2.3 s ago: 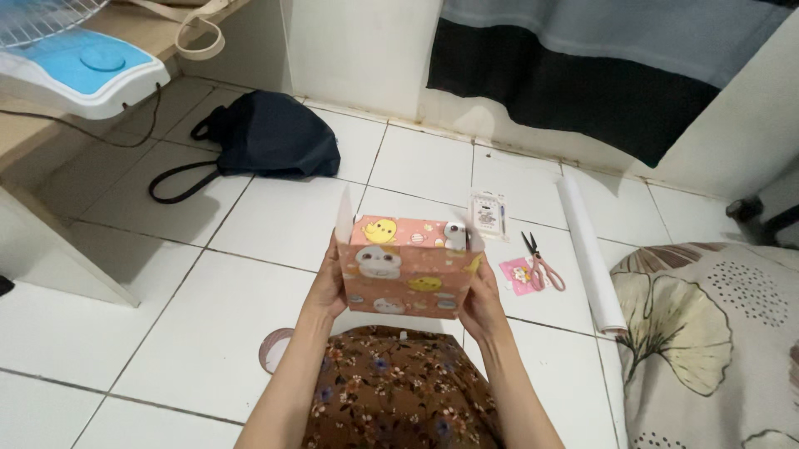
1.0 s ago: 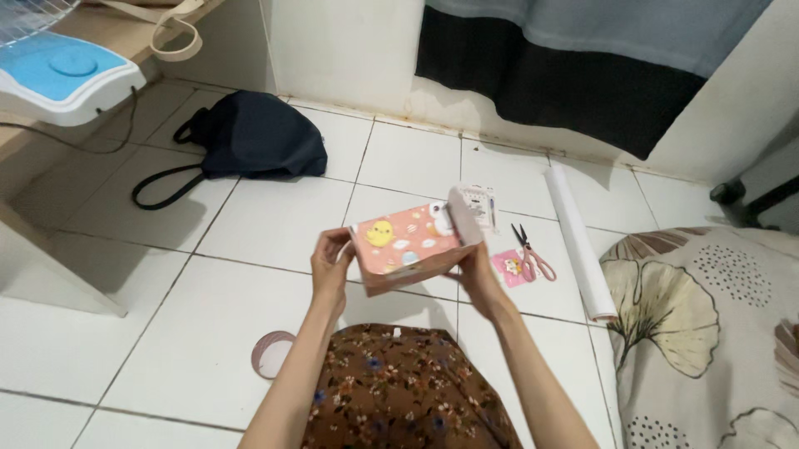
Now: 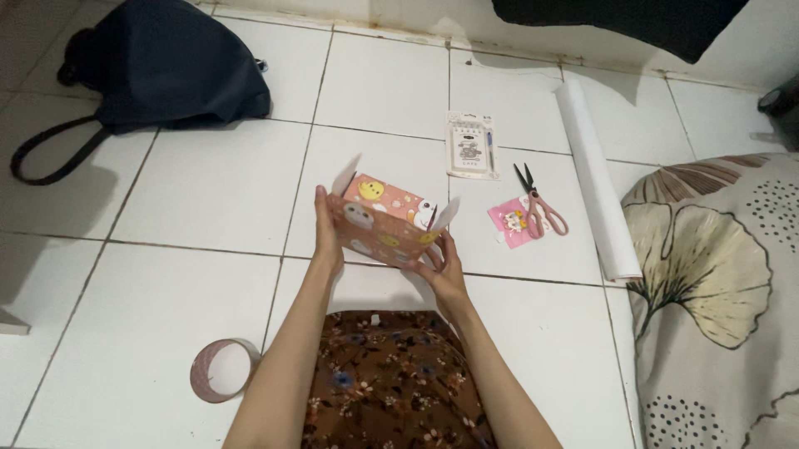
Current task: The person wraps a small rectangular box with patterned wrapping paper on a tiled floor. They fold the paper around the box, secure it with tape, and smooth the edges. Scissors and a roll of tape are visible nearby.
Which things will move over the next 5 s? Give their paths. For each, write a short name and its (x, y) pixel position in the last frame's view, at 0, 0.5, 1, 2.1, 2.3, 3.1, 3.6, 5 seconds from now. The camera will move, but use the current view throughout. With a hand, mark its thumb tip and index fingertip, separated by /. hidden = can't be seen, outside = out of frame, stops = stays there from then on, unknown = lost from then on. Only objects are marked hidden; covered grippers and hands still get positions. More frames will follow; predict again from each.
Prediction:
small box partly covered in pink patterned wrapping paper: (387, 222) (376, 217) (387, 209) (385, 207) (384, 207) (385, 224) (386, 218) (416, 234)
left hand: (318, 193)/(336, 199) (309, 217)/(332, 217) (406, 280)/(359, 228) (352, 255)/(340, 256) (349, 253)/(341, 253) (360, 233)/(350, 222) (355, 233)/(355, 227) (394, 267)/(397, 202)
right hand: (410, 266)/(436, 226) (421, 259)/(433, 224) (397, 278)/(383, 258) (398, 232)/(387, 214) (383, 218)/(368, 209) (418, 262)/(365, 217) (418, 253)/(381, 207) (449, 206)/(414, 209)

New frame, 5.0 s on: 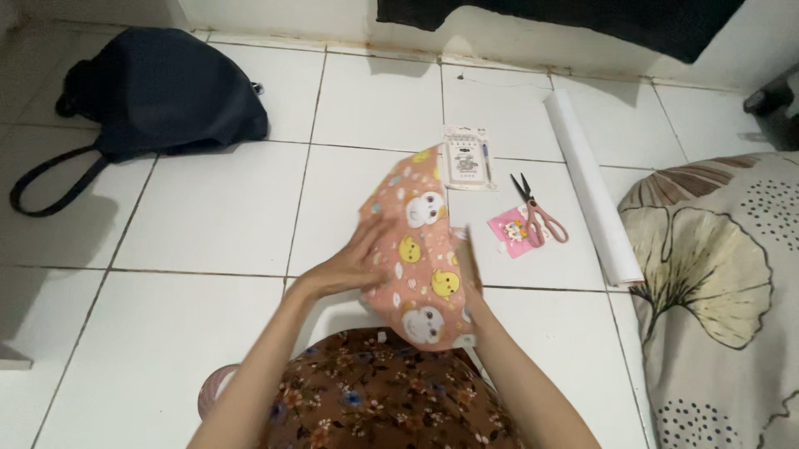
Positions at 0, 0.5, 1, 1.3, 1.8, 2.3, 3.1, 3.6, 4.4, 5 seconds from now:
small box partly covered in pink patterned wrapping paper: (416, 249) (393, 229) (399, 244) (400, 217) (330, 195) (390, 227) (395, 217) (396, 212) (366, 232) (370, 233)
left hand: (395, 283)/(396, 219) (412, 257)/(357, 207) (361, 279)/(315, 246) (377, 278)/(373, 269) (315, 274)/(320, 252) (353, 289)/(357, 280) (364, 276)/(360, 271) (380, 289)/(383, 246) (375, 275)/(323, 254) (347, 266)/(341, 254)
right hand: (447, 221)/(412, 225) (386, 186)/(392, 181) (401, 279)/(403, 277) (429, 244)/(419, 237) (390, 237)/(368, 225) (428, 286)/(403, 271) (404, 280)/(406, 275) (413, 274)/(407, 267) (427, 231)/(426, 213) (407, 229)/(401, 232)

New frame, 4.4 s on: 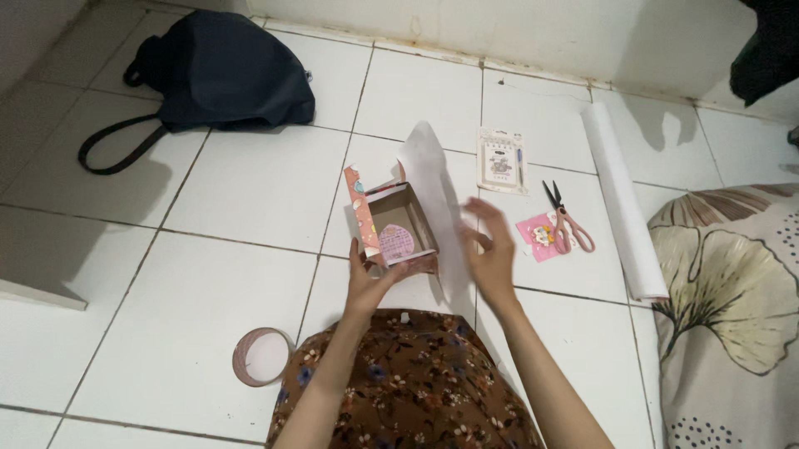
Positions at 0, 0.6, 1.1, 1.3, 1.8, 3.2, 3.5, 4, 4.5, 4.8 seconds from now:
small box partly covered in pink patterned wrapping paper: (398, 227) (402, 229) (402, 242) (403, 241) (410, 236) (424, 245) (426, 243) (431, 239) (430, 236) (429, 243)
left hand: (404, 269)/(355, 245) (377, 258)/(370, 247) (373, 258)/(370, 239) (378, 254)/(374, 226) (447, 329)/(417, 280) (388, 257)/(390, 239) (404, 255)/(400, 230) (405, 250)/(420, 235) (403, 278)/(417, 265) (396, 277)/(403, 276)
right hand: (464, 229)/(464, 212) (441, 228)/(432, 231) (448, 222)/(459, 204) (437, 218)/(453, 194) (484, 255)/(456, 235) (452, 260)/(471, 260) (452, 258)/(471, 259) (460, 259)/(462, 257) (446, 266)/(438, 250) (462, 286)/(446, 273)

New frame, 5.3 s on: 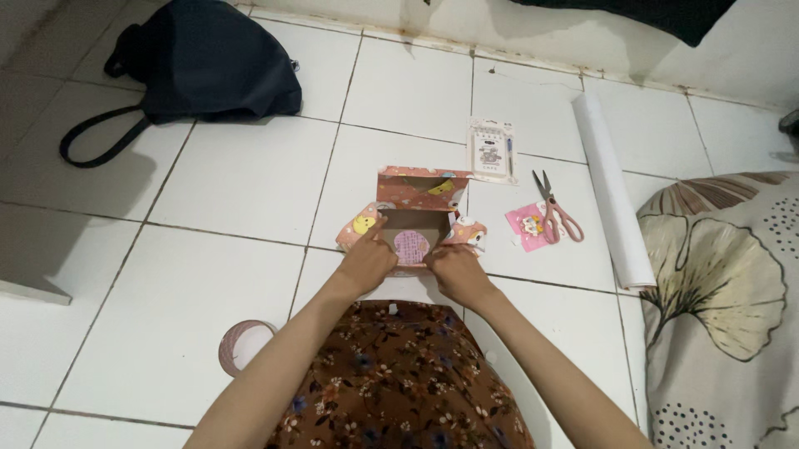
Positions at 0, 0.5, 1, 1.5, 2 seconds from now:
small box partly covered in pink patterned wrapping paper: (417, 226) (421, 225) (414, 232) (408, 240) (434, 238)
left hand: (382, 263)/(375, 270) (354, 236)/(337, 215) (378, 256)/(373, 232) (391, 266)/(375, 233) (429, 261)/(395, 240)
right hand: (441, 270)/(433, 266) (412, 275)/(393, 262) (379, 244)/(388, 236) (398, 223)/(407, 200) (428, 226)/(438, 203)

